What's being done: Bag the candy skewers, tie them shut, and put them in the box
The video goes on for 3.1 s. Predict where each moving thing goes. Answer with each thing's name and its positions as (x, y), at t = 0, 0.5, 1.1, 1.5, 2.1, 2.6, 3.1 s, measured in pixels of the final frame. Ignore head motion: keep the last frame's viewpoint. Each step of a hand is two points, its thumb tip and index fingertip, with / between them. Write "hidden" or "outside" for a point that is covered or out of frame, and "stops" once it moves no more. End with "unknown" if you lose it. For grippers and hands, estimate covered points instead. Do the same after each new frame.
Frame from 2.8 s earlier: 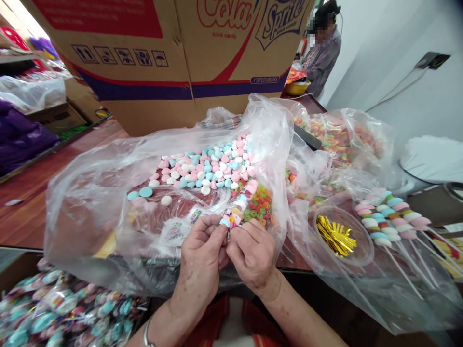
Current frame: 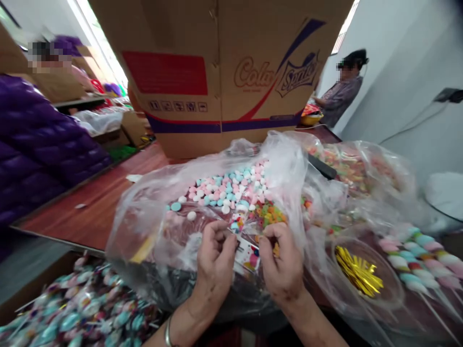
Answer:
candy skewer in clear printed wrapper: (239, 221) (248, 221) (249, 217) (246, 220) (244, 220) (222, 236) (222, 232)
left hand: (236, 233)/(227, 227) (244, 238)/(234, 229) (249, 243)/(236, 233) (252, 247)/(239, 236) (254, 258)/(240, 241) (219, 203)/(220, 212) (226, 204)/(220, 212)
right hand: (268, 238)/(264, 242) (253, 235)/(250, 242) (255, 231)/(254, 240) (256, 233)/(256, 241) (251, 236)/(254, 247) (237, 249)/(238, 263) (236, 244)/(234, 249)

